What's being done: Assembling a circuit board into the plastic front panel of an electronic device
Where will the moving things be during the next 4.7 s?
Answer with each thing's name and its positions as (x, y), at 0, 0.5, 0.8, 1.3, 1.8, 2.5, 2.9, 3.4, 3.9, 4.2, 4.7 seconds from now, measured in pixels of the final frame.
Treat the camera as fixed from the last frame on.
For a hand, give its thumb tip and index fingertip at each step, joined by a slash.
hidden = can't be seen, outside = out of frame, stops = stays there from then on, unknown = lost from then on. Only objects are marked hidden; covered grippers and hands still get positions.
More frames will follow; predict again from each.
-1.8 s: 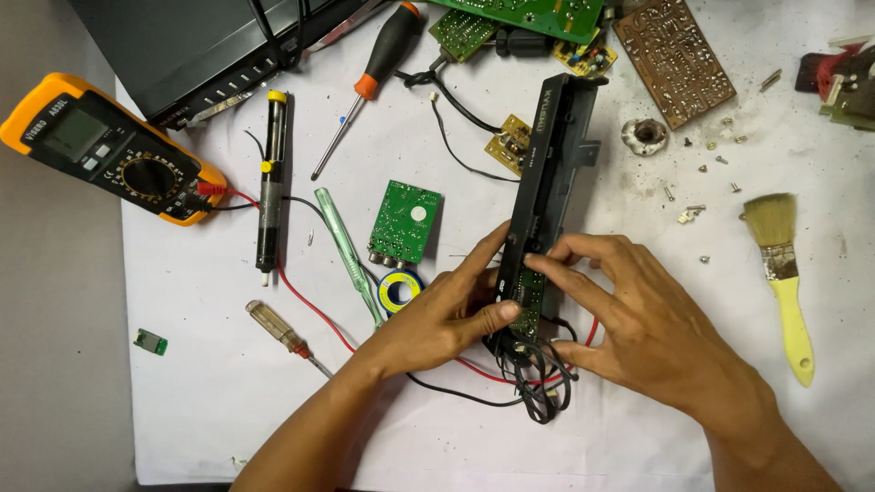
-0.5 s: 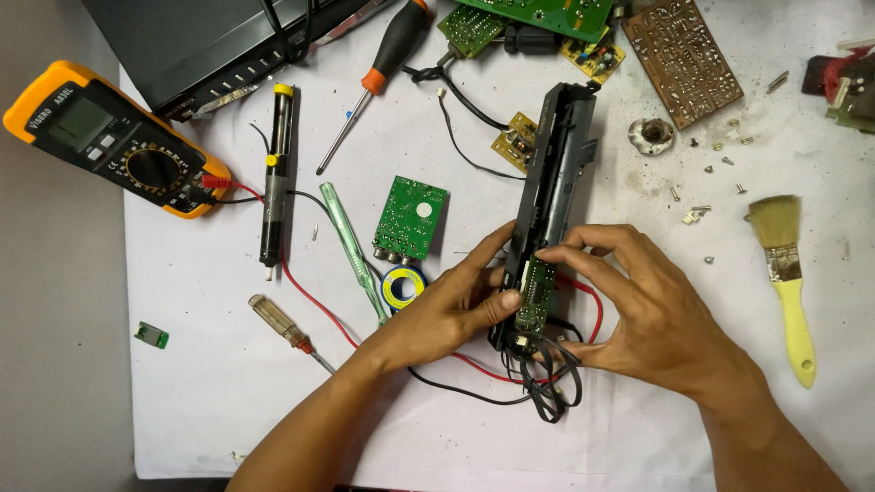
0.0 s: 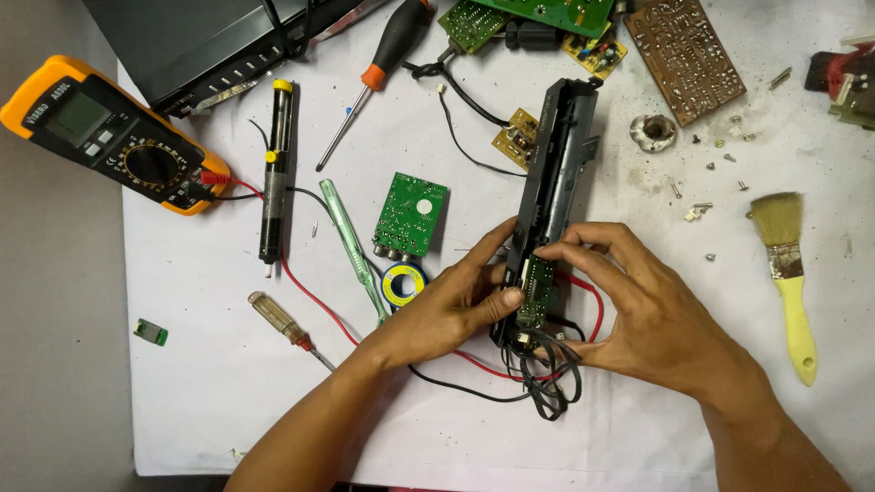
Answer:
black plastic DVD front panel: (543, 209) (558, 212) (576, 208) (566, 205) (567, 205) (560, 199) (559, 198) (549, 199) (570, 202) (566, 200) (556, 197)
green circuit board with black cables: (535, 292) (535, 293) (534, 291) (534, 288) (536, 294) (538, 294) (545, 289) (550, 277) (571, 269) (573, 268) (560, 272)
left hand: (521, 295)/(524, 219) (515, 285)/(535, 226) (514, 281)/(539, 225) (509, 279)/(534, 222) (507, 285)/(533, 221) (505, 281)/(530, 214) (504, 279)/(528, 208) (496, 265)/(524, 208) (519, 305)/(536, 215) (516, 301)/(535, 209) (519, 299)/(533, 281)
right hand: (544, 341)/(545, 250) (540, 337)/(547, 252) (523, 340)/(548, 248) (525, 341)/(543, 244) (525, 347)/(550, 250) (527, 349)/(555, 251) (530, 342)/(564, 240) (532, 325)/(578, 232) (540, 315)/(612, 222) (546, 312)/(616, 228) (534, 309)/(594, 252)

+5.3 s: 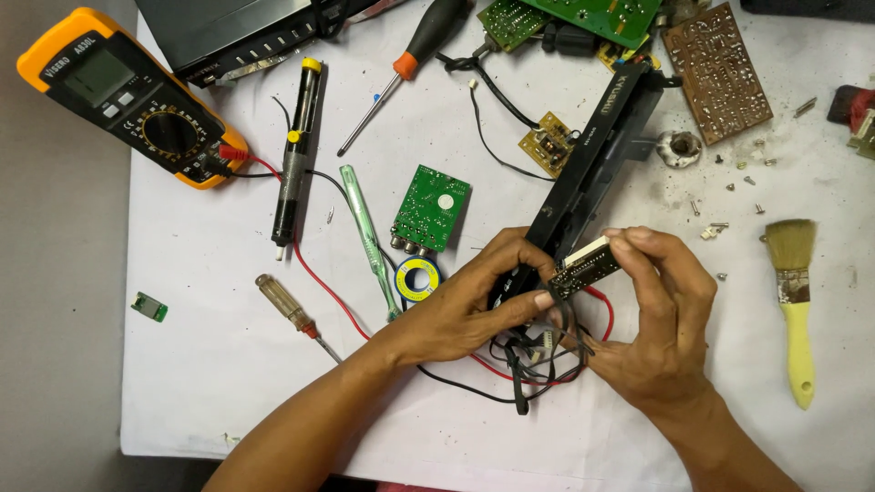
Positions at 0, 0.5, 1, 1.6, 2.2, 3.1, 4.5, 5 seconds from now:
black plastic DVD front panel: (574, 193) (572, 190) (574, 189) (569, 191) (552, 189) (545, 180) (566, 184) (570, 183)
green circuit board with black cables: (582, 269) (583, 266) (583, 263) (582, 264) (580, 258) (576, 262) (547, 278) (543, 274)
left hand: (547, 296)/(553, 283) (545, 297)/(555, 278) (539, 289)/(551, 275) (546, 286)/(550, 277) (537, 281)/(542, 275) (543, 279)/(542, 281) (520, 267)/(534, 232) (523, 273)/(533, 232)
right hand: (557, 308)/(624, 239) (559, 302)/(624, 236) (558, 296)/(620, 234) (558, 297)/(620, 235) (554, 287)/(616, 228) (550, 305)/(607, 235) (539, 328)/(574, 236) (532, 329)/(563, 235)

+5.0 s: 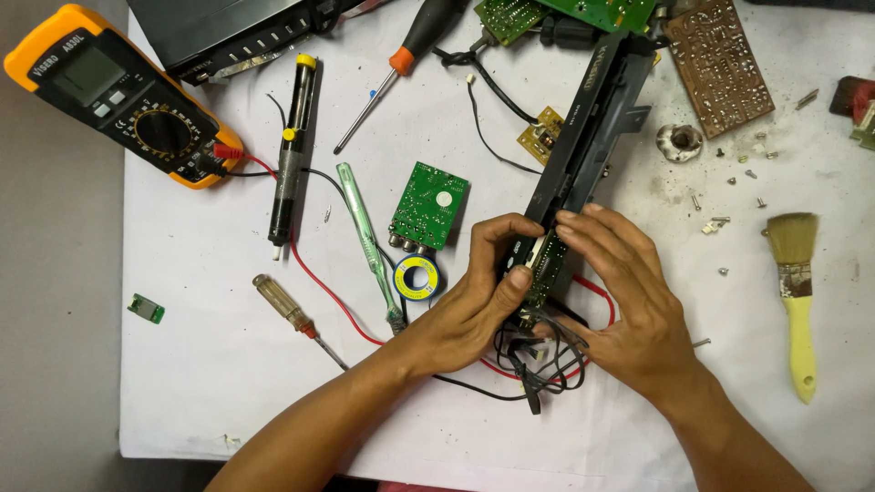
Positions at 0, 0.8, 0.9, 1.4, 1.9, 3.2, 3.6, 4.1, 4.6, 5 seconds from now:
black plastic DVD front panel: (569, 179) (585, 175) (586, 175) (587, 179) (600, 177) (543, 152) (538, 160) (492, 190) (467, 226) (470, 225)
green circuit board with black cables: (543, 272) (536, 271) (538, 271) (539, 276) (544, 279) (537, 251) (539, 251) (544, 279) hidden hidden
left hand: (522, 272)/(532, 229) (539, 287)/(534, 199) (540, 291)/(535, 198) (545, 303)/(548, 199) (543, 306)/(550, 206) (519, 262)/(510, 183) (532, 276)/(513, 176) (508, 261)/(530, 224) (523, 299)/(520, 247) (525, 274)/(496, 222)
right hand: (531, 328)/(562, 232) (544, 322)/(569, 249) (541, 318)/(569, 268) (542, 314)/(563, 273) (550, 316)/(572, 284) (550, 303)/(551, 276) (556, 297)/(550, 278) (577, 302)/(574, 279) (574, 304)/(571, 278) (567, 299)/(566, 270)

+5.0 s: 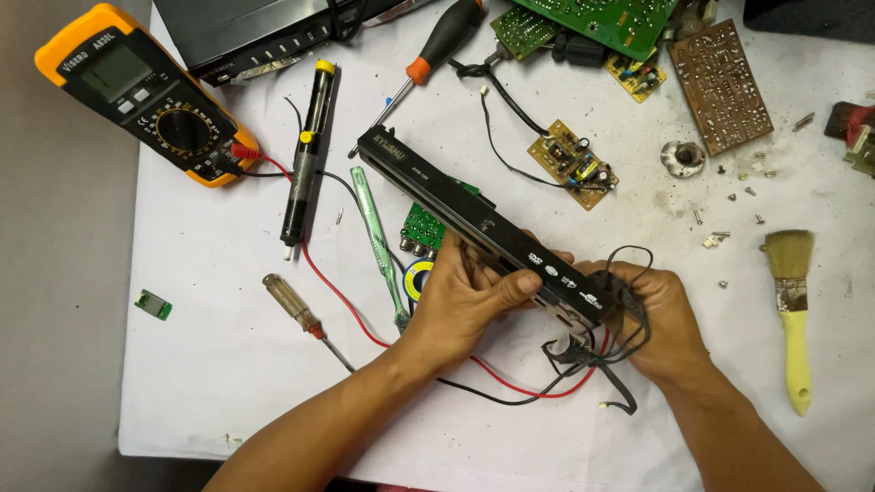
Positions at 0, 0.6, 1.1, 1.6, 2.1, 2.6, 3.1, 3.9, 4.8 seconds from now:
black plastic DVD front panel: (481, 230) (464, 229) (452, 220) (454, 220) (472, 221) (484, 217) (472, 202) (468, 215) (525, 241)
green circuit board with black cables: hidden hidden hidden hidden hidden (553, 276) (528, 267) (533, 278) (559, 305)
left hand: (538, 278)/(508, 227) (524, 261)/(480, 215) (522, 254)/(465, 208) (519, 255)/(463, 229) (521, 273)/(489, 206) (537, 303)/(540, 194) (542, 279)/(504, 216) (549, 302)/(525, 209) (570, 336)/(539, 248)
right hand: (572, 305)/(572, 277) (565, 297)/(567, 283) (583, 301)/(557, 255) (574, 301)/(568, 249) (582, 310)/(604, 264) (608, 330)/(602, 320) (593, 337)/(559, 305) (590, 347)/(572, 325) (589, 296)/(579, 280)

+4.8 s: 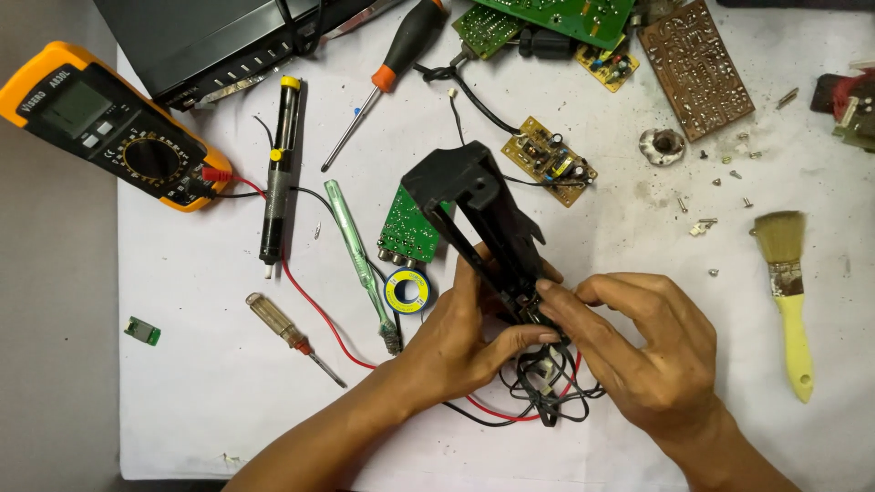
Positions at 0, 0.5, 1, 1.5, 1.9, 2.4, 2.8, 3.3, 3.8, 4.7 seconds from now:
black plastic DVD front panel: (494, 246) (518, 255) (512, 244) (520, 249) (461, 230) (433, 214) (448, 215) (469, 219) stops
green circuit board with black cables: (532, 309) (540, 311) (539, 311) (540, 324) (517, 292) (501, 279) (510, 286) (519, 293) stops
left hand: (547, 339)/(510, 251) (554, 344)/(493, 260) (553, 348)/(516, 281) (551, 341)/(535, 261) (526, 295)/(489, 237) (509, 285)/(472, 211) (518, 292)/(481, 232) (528, 302)/(484, 253) (531, 305)/(490, 245) (523, 304)/(488, 220)
right hand: (559, 298)/(548, 284) (568, 289)/(557, 283) (553, 295)/(555, 282) (550, 316)/(571, 279) (575, 299)/(572, 257) (562, 331)/(550, 260) (570, 318)/(552, 259) (549, 325)/(542, 250) (549, 327)/(546, 245) (550, 334)/(540, 253)

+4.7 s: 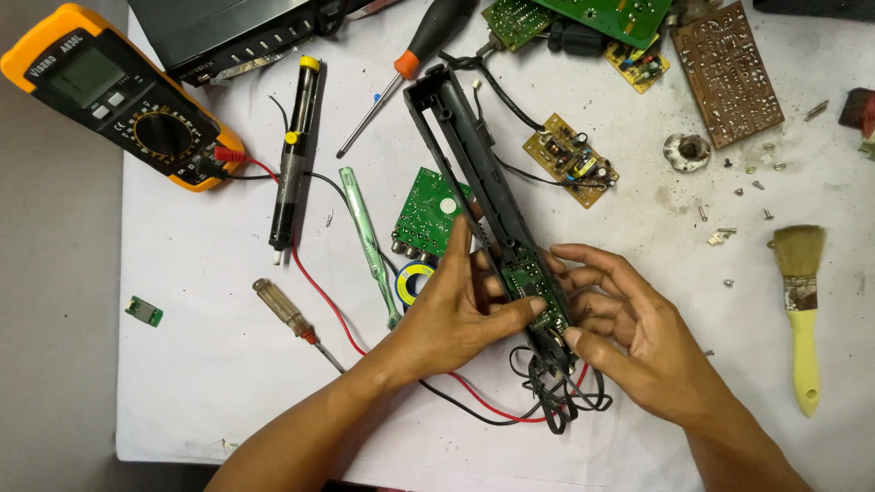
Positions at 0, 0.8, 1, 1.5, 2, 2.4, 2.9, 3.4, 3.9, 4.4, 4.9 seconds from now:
black plastic DVD front panel: (489, 212) (493, 260) (489, 258) (454, 222) (444, 226) (452, 223) (460, 221) (464, 224) (477, 188) (482, 189) (411, 272)
green circuit board with black cables: (535, 291) hidden hidden hidden hidden hidden hidden hidden (528, 266) (535, 278) (521, 285)
left hand: (541, 304)/(508, 216) (536, 346)/(519, 263) (540, 345)/(512, 277) (512, 264)/(469, 207) (516, 272)/(455, 233) (509, 269)/(454, 238) (520, 273)/(464, 244) (517, 281)/(469, 208) (525, 282)/(505, 209) (535, 296)/(510, 206) (534, 294)/(500, 235)
right hand: (565, 335)/(558, 253) (620, 343)/(528, 272) (614, 355)/(533, 287) (605, 276)/(554, 258) (589, 318)/(548, 269) (569, 304)/(561, 253) (586, 310)/(579, 248) (585, 323)/(602, 243) (549, 373)/(590, 344) (573, 341)/(585, 303) (576, 320)/(576, 293)

